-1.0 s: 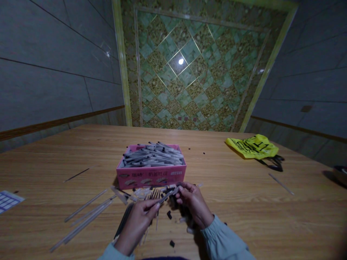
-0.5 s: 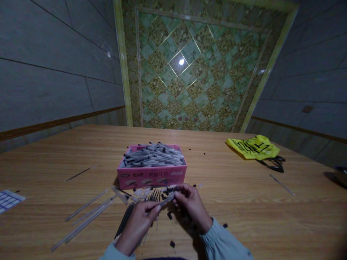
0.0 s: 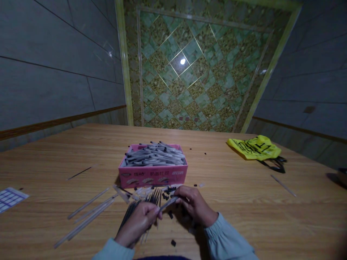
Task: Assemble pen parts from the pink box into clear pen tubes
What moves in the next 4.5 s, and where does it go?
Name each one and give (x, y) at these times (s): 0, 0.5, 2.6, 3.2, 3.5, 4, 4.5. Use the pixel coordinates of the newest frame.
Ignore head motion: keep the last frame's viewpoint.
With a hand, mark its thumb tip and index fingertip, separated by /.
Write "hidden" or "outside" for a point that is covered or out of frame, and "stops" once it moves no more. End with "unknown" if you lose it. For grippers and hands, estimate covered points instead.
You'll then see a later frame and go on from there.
clear pen with dark refill: (166, 205) (165, 204) (178, 156) (165, 154) hidden hidden hidden
clear pen tube: (88, 204) (88, 204) hidden (135, 189) (134, 190) (138, 198) (135, 200)
right hand: (176, 200)/(173, 200) (176, 196)/(174, 200) (188, 156)/(187, 155) (173, 158)/(172, 154) (168, 201)/(163, 199) (156, 223)/(156, 225) (171, 203)/(167, 199)

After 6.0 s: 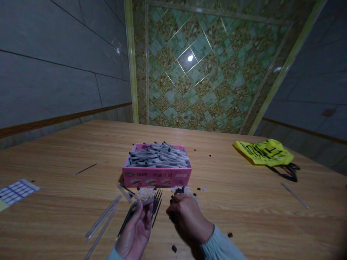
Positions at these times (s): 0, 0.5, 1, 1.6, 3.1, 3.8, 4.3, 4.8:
clear pen tube: (143, 204) (145, 205) (146, 206) (144, 206) (146, 208) (145, 208) (144, 206) (150, 202)
small black pen end plug: hidden (170, 203) (170, 201) (168, 205) (167, 209) (165, 209) (158, 220) hidden
left hand: (144, 208)/(144, 200) (146, 208)/(146, 201) (149, 209)/(149, 203) (150, 205)/(149, 201) (154, 205)/(147, 203) (154, 206)/(148, 204) (149, 204)/(149, 202) (152, 206)/(153, 202)
right hand: (173, 214)/(170, 217) (169, 208)/(170, 202) (172, 204)/(171, 198) (167, 209)/(169, 205) (167, 204)/(170, 217) (165, 208)/(167, 215) (176, 198)/(176, 204) (185, 207)/(179, 207)

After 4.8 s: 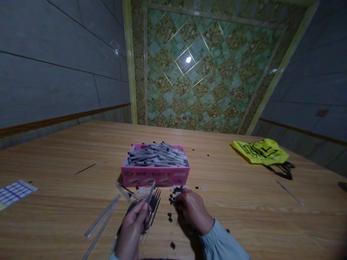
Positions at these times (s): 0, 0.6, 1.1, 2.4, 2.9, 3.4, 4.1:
clear pen tube: (149, 200) (151, 200) (152, 199) (165, 206) (167, 212) (164, 215) (196, 167)
small clear pen cap: hidden hidden hidden (174, 196) (176, 201) (172, 208) hidden
left hand: (151, 204)/(151, 201) (151, 204)/(151, 200) (152, 204)/(152, 200) (161, 211)/(163, 212) (163, 213)/(164, 226) (163, 217)/(168, 219) (116, 212)/(118, 206)
right hand: (183, 205)/(178, 205) (178, 206)/(174, 206) (182, 203)/(175, 198) (176, 193)/(172, 191) (176, 201)/(175, 206) (174, 203)/(181, 212) (199, 168)/(197, 165)

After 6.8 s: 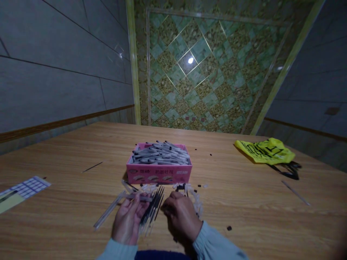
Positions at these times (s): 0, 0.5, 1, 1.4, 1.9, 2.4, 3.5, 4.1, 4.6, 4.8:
left hand: (141, 197)/(140, 193) (141, 196)/(139, 193) (142, 199)/(143, 193) (146, 200)/(147, 195) (143, 200)/(143, 193) (144, 200)/(143, 194) (144, 199)/(144, 194) (141, 199)/(141, 193) (143, 200)/(143, 193) (147, 198)/(147, 195)
right hand: (168, 212)/(165, 212) (155, 225)/(153, 226) (179, 200)/(175, 199) (175, 205)/(171, 206) (175, 211)/(172, 211) (174, 216)/(172, 216) (191, 199)/(186, 198) (185, 203)/(182, 201) (172, 216)/(171, 214) (167, 205)/(167, 204)

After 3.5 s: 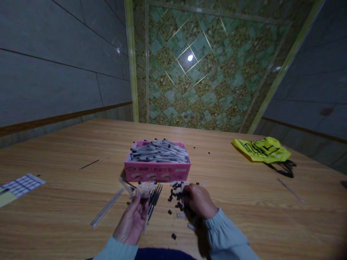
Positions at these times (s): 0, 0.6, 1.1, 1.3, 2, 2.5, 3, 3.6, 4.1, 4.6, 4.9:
left hand: (142, 197)/(142, 192) (139, 197)/(139, 191) (141, 198)/(142, 191) (145, 196)/(145, 193) (148, 195)/(146, 194) (148, 194)/(146, 193) (147, 195)/(146, 193) (150, 196)/(146, 195) (154, 198)/(146, 197) (152, 197)/(146, 197) (153, 197)/(149, 199)
right hand: (189, 197)/(184, 195) (184, 201)/(180, 198) (170, 214)/(170, 212) (166, 203)/(166, 202) (163, 206)/(166, 202) (164, 200)/(172, 203) (164, 202)/(165, 200) (162, 205)/(164, 204) (164, 203)/(167, 209) (162, 204)/(167, 212) (161, 206)/(166, 212)

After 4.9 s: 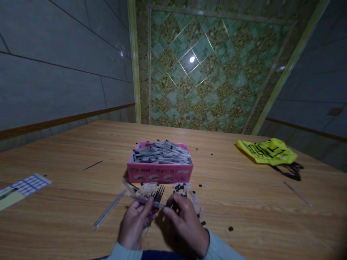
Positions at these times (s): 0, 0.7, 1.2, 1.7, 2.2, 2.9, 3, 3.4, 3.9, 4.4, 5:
clear pen tube: (147, 202) (147, 202) (148, 202) (150, 199) (153, 200) (162, 204) (163, 203) (166, 202) (168, 204) (166, 203) (166, 208)
small clear pen cap: hidden hidden hidden hidden hidden (180, 187) (178, 189) (177, 192) (179, 190) (179, 192) (176, 203)
left hand: (155, 198)/(152, 201) (156, 199)/(151, 201) (155, 199)/(151, 201) (150, 196)/(151, 193) (157, 202)/(155, 195) (162, 209)/(165, 203) (162, 209)/(165, 204) (164, 210)/(167, 204) (164, 211)/(169, 203) (163, 210)/(167, 204) (161, 212)/(165, 211)
right hand: (164, 208)/(168, 214) (164, 206)/(169, 219) (164, 207)/(167, 216) (167, 204)/(170, 218) (194, 198)/(191, 197) (180, 191)/(180, 186) (180, 189)/(179, 184) (180, 190)/(178, 187) (179, 192)/(179, 185) (178, 194)/(177, 189) (175, 201)/(172, 204)

